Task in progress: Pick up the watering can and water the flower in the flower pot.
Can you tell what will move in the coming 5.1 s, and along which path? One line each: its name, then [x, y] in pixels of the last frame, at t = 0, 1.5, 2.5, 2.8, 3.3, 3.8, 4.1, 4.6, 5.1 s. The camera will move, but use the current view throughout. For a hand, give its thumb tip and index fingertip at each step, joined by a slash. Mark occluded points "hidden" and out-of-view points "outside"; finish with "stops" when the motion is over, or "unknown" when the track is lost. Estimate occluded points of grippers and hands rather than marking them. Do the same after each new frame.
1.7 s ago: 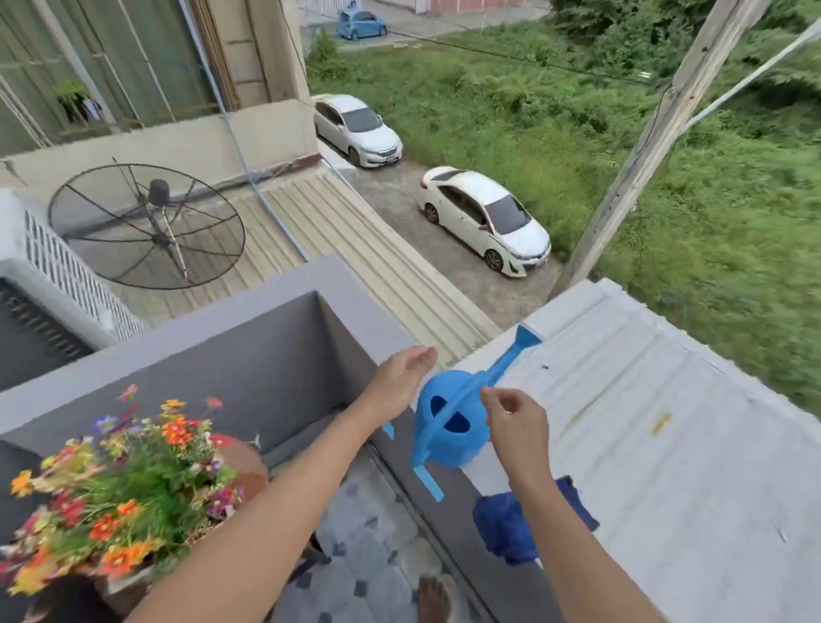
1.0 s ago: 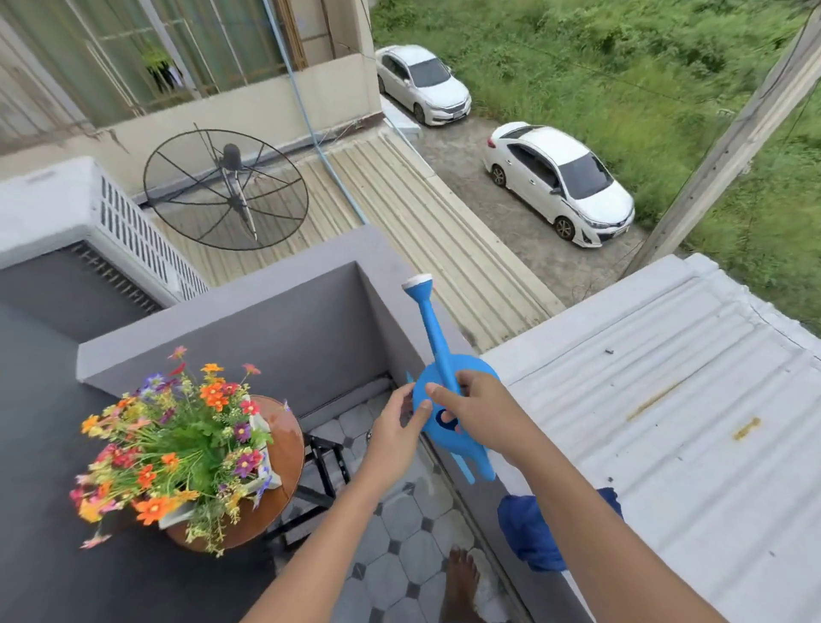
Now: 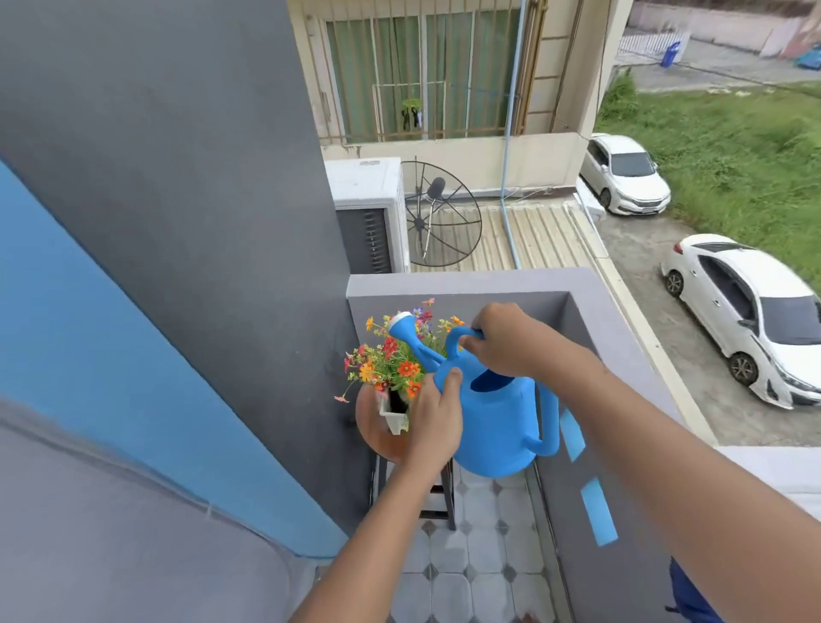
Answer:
blue watering can: [490, 414] [541, 401] [510, 437] [536, 459] [572, 483] [541, 463] [535, 455] [563, 431] [601, 417]
left hand: [457, 366]/[459, 381] [499, 348]/[498, 383] [466, 383]/[465, 419] [490, 398]/[490, 436] [524, 418]/[517, 456] [493, 402]/[491, 440] [492, 394]/[487, 433] [540, 373]/[530, 396] [610, 377]/[601, 376]
right hand: [467, 335]/[495, 347] [511, 310]/[528, 318] [470, 347]/[496, 358] [493, 361]/[522, 372] [535, 379]/[560, 395] [500, 367]/[526, 371] [507, 361]/[527, 369] [553, 345]/[579, 368] [629, 377]/[636, 392]

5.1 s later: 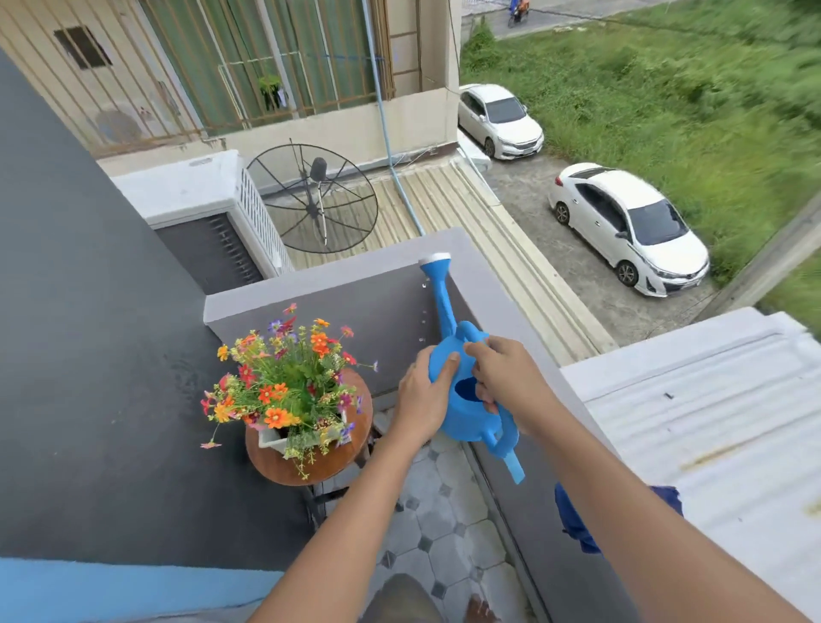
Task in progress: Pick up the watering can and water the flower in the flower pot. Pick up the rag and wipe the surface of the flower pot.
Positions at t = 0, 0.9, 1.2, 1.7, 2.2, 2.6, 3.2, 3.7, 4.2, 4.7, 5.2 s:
blue watering can: [467, 389] [560, 388] [572, 391] stops
dark blue rag: [590, 516] [590, 516] [590, 516] [640, 526] [575, 501] [455, 472] [387, 429] [385, 404] [403, 419] [417, 386] [375, 283]
white pot with colorful flowers: [293, 398] [293, 398] [293, 398] [293, 398] [293, 398] [293, 398] [293, 398] [310, 407] [313, 404] [321, 348] [324, 243]
left hand: [457, 352]/[455, 351] [566, 343]/[569, 352] [570, 328]/[566, 326] [639, 496]/[638, 479] [597, 482]/[590, 485] [422, 422]/[428, 429] [262, 442]/[275, 454] [285, 430]/[283, 439] [291, 435]/[299, 447] [300, 389]/[309, 403] [320, 291]/[322, 306]
right hand: [471, 349]/[479, 362] [589, 353]/[573, 362] [626, 386]/[611, 390] [662, 550]/[655, 529] [574, 511]/[596, 479] [462, 467]/[479, 475] [385, 422]/[401, 428] [376, 394]/[390, 406] [397, 407]/[414, 396] [425, 383]/[419, 362] [370, 273]/[373, 259]

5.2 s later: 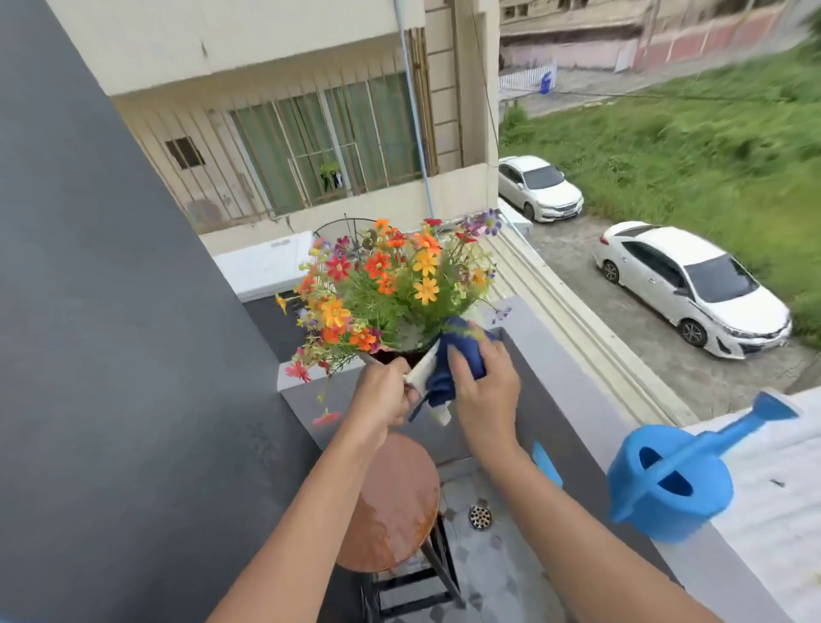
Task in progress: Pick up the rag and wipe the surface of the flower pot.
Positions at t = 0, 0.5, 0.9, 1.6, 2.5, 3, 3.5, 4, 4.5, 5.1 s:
dark blue rag: [453, 361] [441, 364] [467, 363] [518, 314] [443, 381] [484, 302] [511, 285] [515, 297] [536, 311] [499, 318]
white pot with colorful flowers: [400, 321] [393, 309] [393, 315] [412, 318] [385, 308] [401, 316] [427, 330] [427, 330] [460, 314] [423, 314]
left hand: [403, 371]/[407, 386] [393, 359]/[396, 373] [397, 359]/[406, 369] [411, 368]/[414, 389] [395, 349]/[401, 360] [409, 362]/[416, 380] [377, 367]/[377, 379] [379, 353]/[380, 370] [446, 370]/[451, 380] [430, 363]/[443, 376]
right hand: [454, 354]/[455, 340] [440, 361]/[437, 353] [470, 363]/[465, 362] [515, 308]/[515, 317] [437, 382]/[432, 362] [484, 295]/[489, 310] [510, 305]/[508, 318] [514, 320]/[526, 313] [525, 334]/[538, 331] [477, 327]/[488, 327]

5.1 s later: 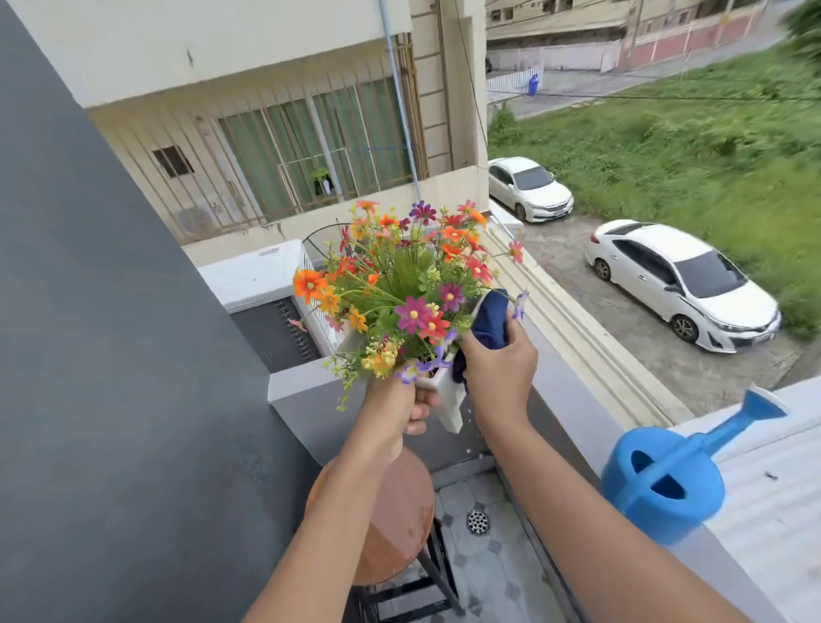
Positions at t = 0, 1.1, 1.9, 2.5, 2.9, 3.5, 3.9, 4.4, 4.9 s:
dark blue rag: [485, 328] [483, 296] [456, 312] [462, 308] [441, 311] [491, 316] [498, 322] [521, 286] [469, 318]
white pot with colorful flowers: [410, 324] [389, 314] [368, 299] [371, 307] [363, 281] [406, 318] [417, 331] [434, 294] [402, 314]
left hand: [417, 375]/[430, 387] [400, 365]/[405, 367] [385, 356]/[388, 361] [384, 369]/[386, 370] [373, 347]/[379, 353] [348, 353]/[346, 360] [356, 362]/[354, 372] [353, 322]/[379, 350] [394, 342]/[413, 364]
right hand: [463, 337]/[475, 336] [478, 291]/[495, 271] [451, 316]/[468, 287] [459, 308]/[466, 288] [436, 321]/[445, 294] [485, 279]/[472, 283] [478, 314]/[471, 312] [487, 285]/[502, 269] [434, 329]/[471, 297]

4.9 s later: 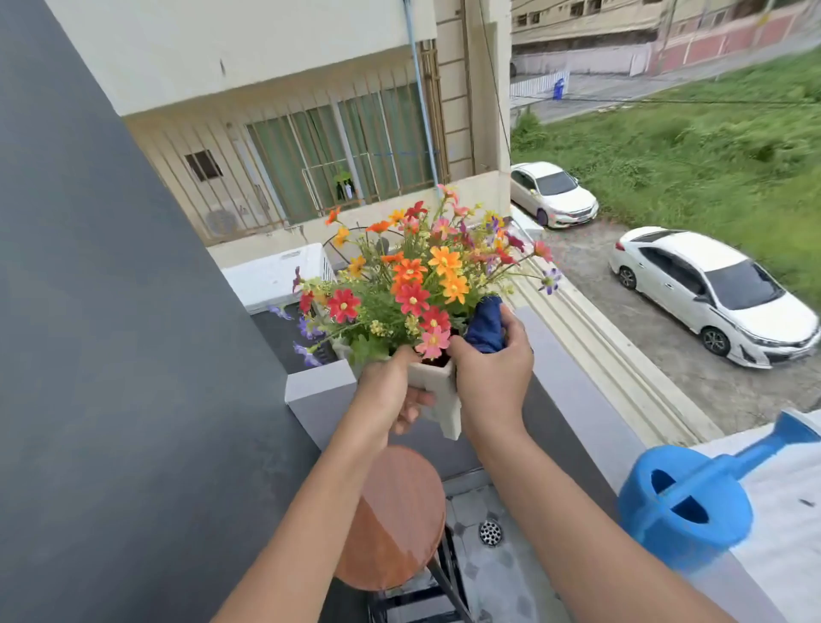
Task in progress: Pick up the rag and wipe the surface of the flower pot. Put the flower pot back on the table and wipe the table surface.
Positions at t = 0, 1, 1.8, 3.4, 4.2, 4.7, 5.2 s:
dark blue rag: [485, 326] [471, 307] [445, 332] hidden [378, 507] [353, 544] [393, 443]
white pot with colorful flowers: [417, 321] [378, 312] [368, 309] [388, 351] [311, 360] [302, 364] [294, 367]
left hand: [408, 349]/[427, 371] [373, 354]/[400, 375] [384, 369]/[397, 365] [318, 362]/[325, 396] [287, 409]/[299, 408] unknown
right hand: [449, 337]/[488, 305] [454, 320]/[474, 285] [449, 349]/[457, 300] [443, 350]/[450, 363] [374, 488]/[372, 484] [344, 554]/[364, 527] [391, 441]/[404, 433]

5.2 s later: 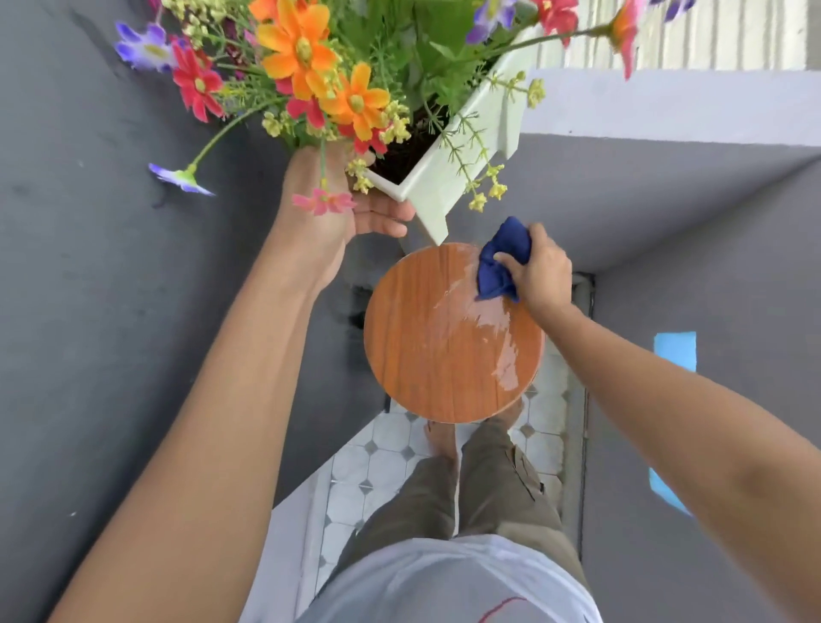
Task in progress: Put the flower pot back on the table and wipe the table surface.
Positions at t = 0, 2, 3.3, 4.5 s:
dark blue rag: [503, 259] [382, 348] [427, 400] [493, 383]
white pot with colorful flowers: [398, 90] [408, 126] [451, 150] [466, 154]
left hand: [365, 178]/[385, 179] [402, 165]/[392, 181] [409, 195]/[426, 211] [403, 196]/[432, 219]
right hand: [501, 256]/[524, 251] [386, 367]/[354, 353] [434, 419]/[408, 392] [482, 404]/[487, 372]

